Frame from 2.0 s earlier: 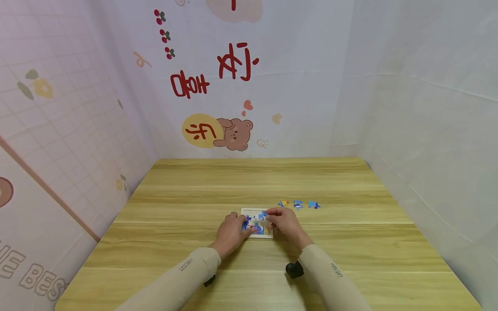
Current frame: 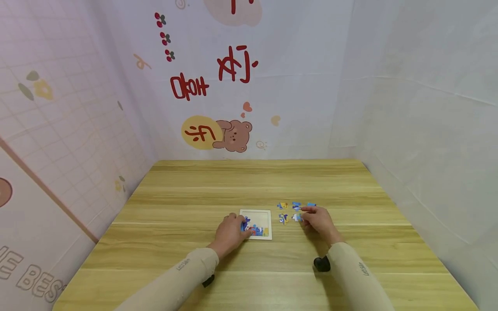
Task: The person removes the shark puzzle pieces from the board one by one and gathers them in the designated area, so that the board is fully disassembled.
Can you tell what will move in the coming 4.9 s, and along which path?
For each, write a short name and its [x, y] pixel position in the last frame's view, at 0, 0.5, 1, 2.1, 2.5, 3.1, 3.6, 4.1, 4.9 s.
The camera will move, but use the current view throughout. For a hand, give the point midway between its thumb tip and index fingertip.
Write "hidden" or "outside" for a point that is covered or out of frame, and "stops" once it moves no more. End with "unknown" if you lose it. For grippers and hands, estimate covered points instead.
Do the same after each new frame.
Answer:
dark blue puzzle piece: [246, 222] [246, 222] [246, 222] [243, 222] [244, 222] [244, 222] [246, 219] [250, 217] [292, 211]
right hand: [302, 215] [264, 217] [248, 222] [246, 224] [247, 223] [246, 224] [247, 221] [253, 217] [295, 211]

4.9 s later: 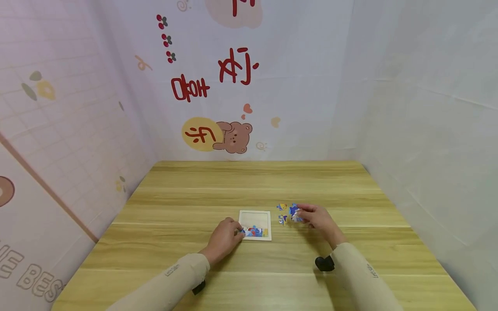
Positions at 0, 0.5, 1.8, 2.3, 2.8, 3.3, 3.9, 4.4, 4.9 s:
dark blue puzzle piece: [294, 211] [314, 216] stops
left hand: [243, 237] [244, 237] [251, 234] stops
right hand: [297, 211] [317, 216] [283, 221] [266, 232] stops

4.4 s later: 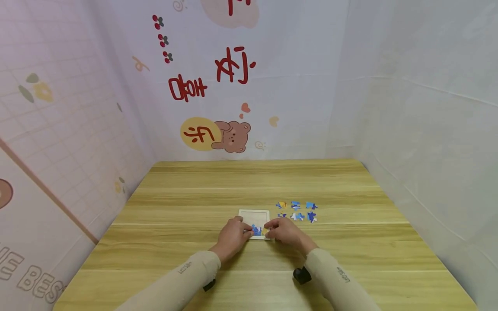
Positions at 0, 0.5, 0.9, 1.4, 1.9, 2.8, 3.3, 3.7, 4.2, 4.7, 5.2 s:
yellow and blue puzzle piece: [262, 232] [263, 231] [262, 230] [266, 228] [282, 230] stops
left hand: [252, 235] [252, 235] [252, 235] [252, 235] [252, 235] [252, 235] [246, 232] [242, 235] stops
right hand: [264, 234] [263, 234] [263, 234] [269, 229] [285, 231] [285, 229] [264, 232] [254, 235] [254, 235] [252, 233] [253, 229]

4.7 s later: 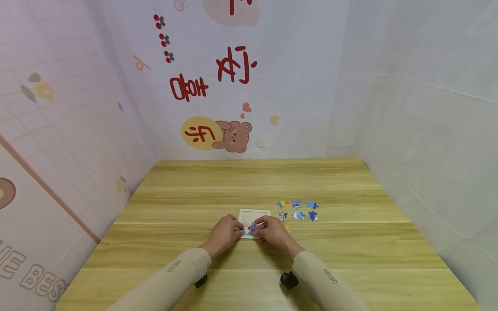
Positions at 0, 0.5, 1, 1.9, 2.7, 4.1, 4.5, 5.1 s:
red and blue puzzle piece: [254, 227] [253, 227] [264, 220] [297, 228] stops
right hand: [254, 232] [255, 229] [266, 224] [299, 231] [302, 231] [247, 235] stops

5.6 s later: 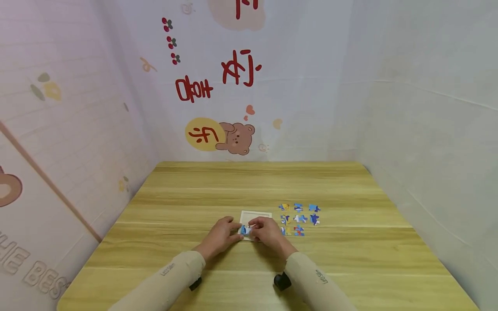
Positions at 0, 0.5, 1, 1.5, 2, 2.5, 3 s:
blue and white corner puzzle piece: [246, 230] [252, 227] [276, 223] [302, 222] [314, 231] stops
left hand: [242, 234] [241, 234] [242, 234] [242, 234] [242, 234] [242, 233] [225, 219]
right hand: [250, 232] [255, 229] [279, 224] [305, 224] [319, 232] [319, 234] [332, 218]

